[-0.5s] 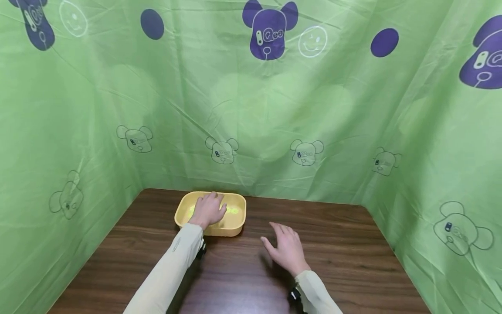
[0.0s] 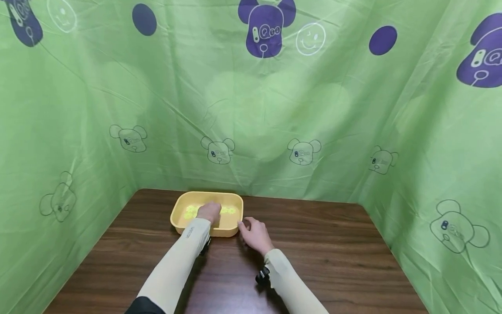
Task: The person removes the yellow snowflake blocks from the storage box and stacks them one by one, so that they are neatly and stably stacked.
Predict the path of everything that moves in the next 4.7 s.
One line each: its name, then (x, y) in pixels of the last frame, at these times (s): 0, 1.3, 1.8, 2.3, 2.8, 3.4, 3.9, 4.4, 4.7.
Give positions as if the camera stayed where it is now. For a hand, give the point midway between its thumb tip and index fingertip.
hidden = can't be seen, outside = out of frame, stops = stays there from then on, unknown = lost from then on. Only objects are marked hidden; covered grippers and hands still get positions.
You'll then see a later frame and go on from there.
yellow plastic storage box: (206, 214) (211, 218) (237, 224) (251, 227) stops
yellow snowflake block: (228, 229) (228, 229) (228, 229) (228, 229) (228, 229) (249, 233) (258, 234) (260, 233) (264, 215)
right hand: (240, 222) (243, 224) (270, 227) (285, 235) (282, 222) (258, 234) (261, 234) (258, 232) (263, 215)

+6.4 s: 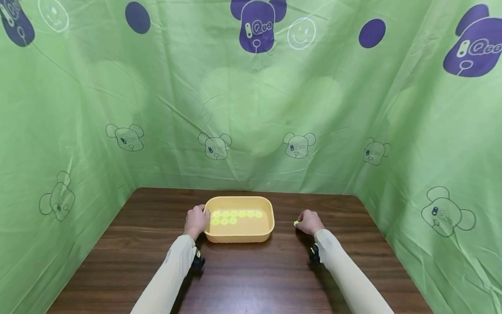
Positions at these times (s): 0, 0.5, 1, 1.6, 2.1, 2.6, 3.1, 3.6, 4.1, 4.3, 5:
yellow snowflake block: (233, 221) (233, 221) (233, 221) (232, 220) (242, 220) (243, 221) (243, 222) (255, 201) (281, 202) (290, 202) (299, 216)
right hand: (297, 227) (298, 225) (276, 198) (231, 223) (241, 231) (249, 227) (246, 227) (255, 205) unknown

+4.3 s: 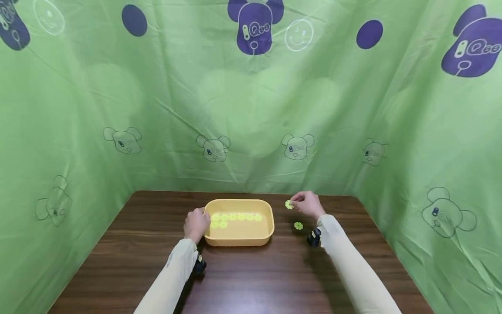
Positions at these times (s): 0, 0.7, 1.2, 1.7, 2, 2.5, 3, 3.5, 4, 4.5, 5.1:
yellow snowflake block: (289, 204) (299, 218) (298, 222) stops
right hand: (289, 204) (300, 217) (299, 222) (299, 223) (301, 224) (300, 224) (286, 206) (253, 198) (248, 218) (248, 225) (251, 223)

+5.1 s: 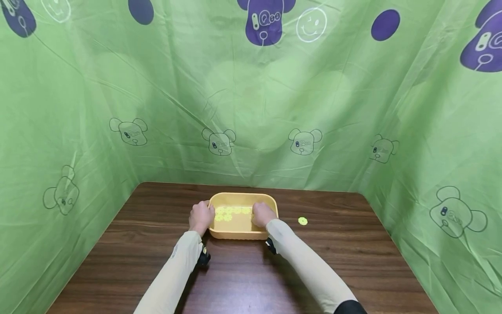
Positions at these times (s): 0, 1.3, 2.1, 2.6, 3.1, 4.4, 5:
yellow snowflake block: hidden (257, 202) (292, 196) (304, 215) (303, 218) stops
right hand: (256, 219) (255, 209) (293, 194) (306, 214) (305, 218) (302, 219) (273, 196)

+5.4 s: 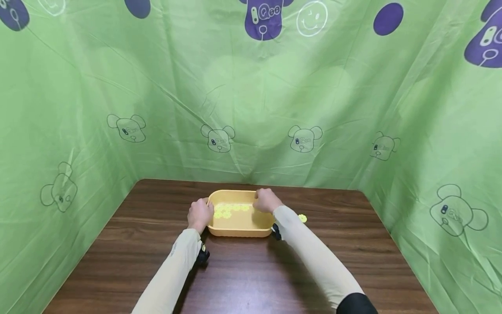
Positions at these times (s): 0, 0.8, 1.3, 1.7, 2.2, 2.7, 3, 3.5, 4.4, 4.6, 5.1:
yellow snowflake block: hidden hidden hidden (252, 219) (259, 200) (279, 192) (291, 197) (301, 213) (302, 217) stops
right hand: (256, 204) (256, 216) (257, 218) (256, 218) (259, 201) (278, 191) (290, 195) (301, 211) (303, 216) stops

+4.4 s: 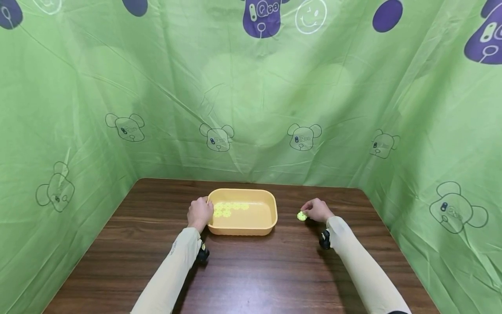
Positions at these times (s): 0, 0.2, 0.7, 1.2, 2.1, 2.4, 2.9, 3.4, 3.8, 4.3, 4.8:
yellow snowflake block: (245, 206) (245, 206) (245, 206) (245, 206) (245, 206) (245, 206) (246, 209) (247, 212) (248, 214) (249, 217) (264, 192)
right hand: (303, 214) (303, 214) (303, 214) (302, 215) (279, 192) (247, 199) (239, 222) (246, 221) (252, 216) (249, 223) (261, 193)

